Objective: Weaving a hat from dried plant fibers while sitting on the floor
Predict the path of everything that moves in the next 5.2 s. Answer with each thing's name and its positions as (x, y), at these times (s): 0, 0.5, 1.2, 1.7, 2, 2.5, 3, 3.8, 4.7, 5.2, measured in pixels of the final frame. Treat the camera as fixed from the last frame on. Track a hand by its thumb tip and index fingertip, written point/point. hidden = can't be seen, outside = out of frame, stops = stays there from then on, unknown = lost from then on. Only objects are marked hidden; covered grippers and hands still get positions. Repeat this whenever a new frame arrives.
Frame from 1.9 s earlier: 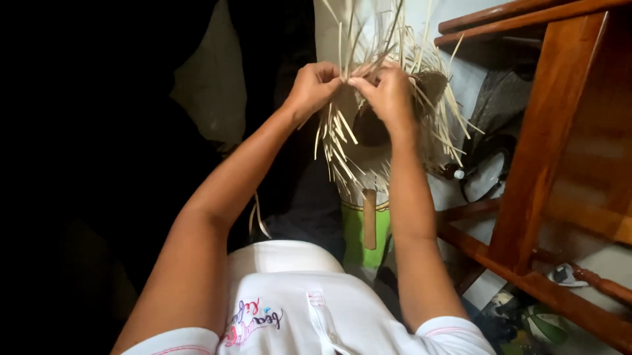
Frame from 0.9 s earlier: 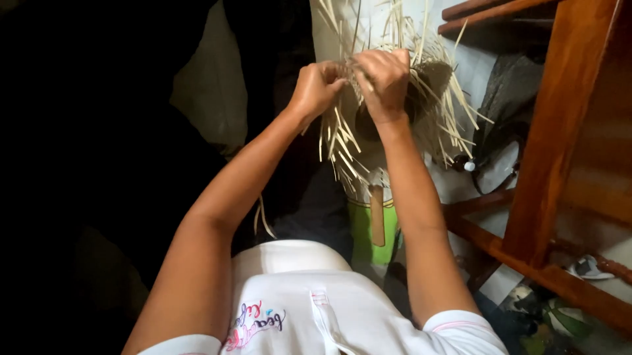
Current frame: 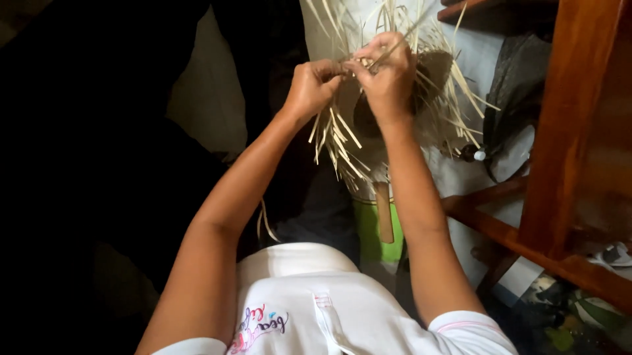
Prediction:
partly woven straw hat: (395, 91) (399, 89) (408, 88) (409, 89) (409, 87) (410, 87) (408, 87) (408, 93) (408, 93) (413, 98)
left hand: (339, 78)/(345, 76) (347, 78)/(345, 81) (352, 74)/(355, 73) (354, 75)/(355, 71) (355, 70)/(357, 72) (361, 69)/(360, 74) (360, 67)/(359, 67) (364, 74)/(364, 65) (374, 75)/(362, 81) (372, 83)/(363, 74)
right hand: (349, 58)/(357, 63) (358, 59)/(362, 66) (358, 68)/(370, 72) (364, 46)/(367, 53) (362, 70)/(377, 73) (369, 72)/(372, 81) (370, 70)/(386, 77) (391, 57)/(397, 51) (384, 75)/(386, 77) (388, 63)/(402, 72)

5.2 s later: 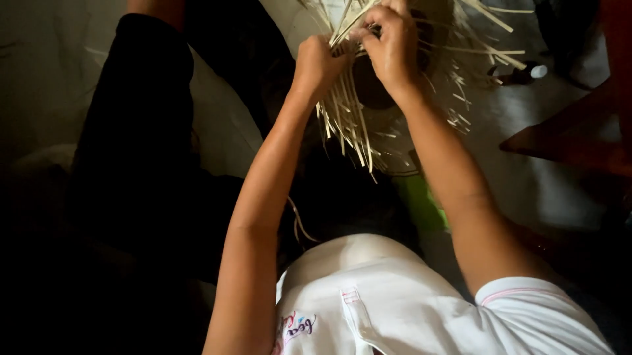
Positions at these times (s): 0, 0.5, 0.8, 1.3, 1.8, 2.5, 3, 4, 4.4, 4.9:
partly woven straw hat: (397, 51) (397, 53) (402, 50) (403, 48) (401, 44) (404, 47) (405, 51) (403, 56) (406, 55) (410, 57)
left hand: (348, 56)/(338, 51) (349, 52)/(337, 55) (350, 45)/(340, 57) (353, 43)/(343, 55) (356, 52)/(338, 56) (351, 49)/(341, 36) (325, 32)/(315, 37) (325, 81)/(316, 71) (333, 86)/(324, 79) (322, 75)/(322, 74)
right hand: (350, 30)/(366, 32) (378, 67)/(370, 58) (374, 58)/(373, 58) (372, 50)/(376, 57) unknown

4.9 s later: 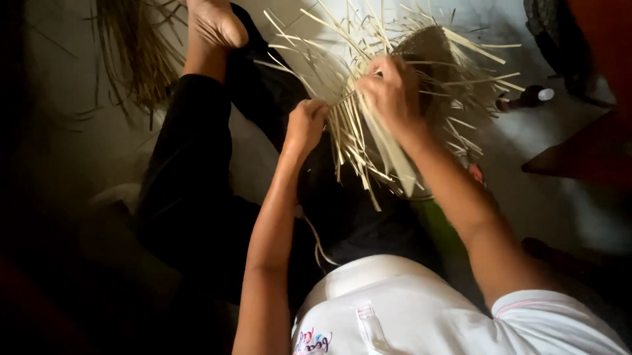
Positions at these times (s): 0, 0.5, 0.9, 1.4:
left hand: (325, 111)/(326, 110) (319, 109)/(323, 106) (319, 107)/(319, 104) (313, 106)/(319, 100)
right hand: (360, 74)/(366, 88) (356, 97)/(344, 87) (328, 91)/(329, 88) (321, 93)/(324, 96)

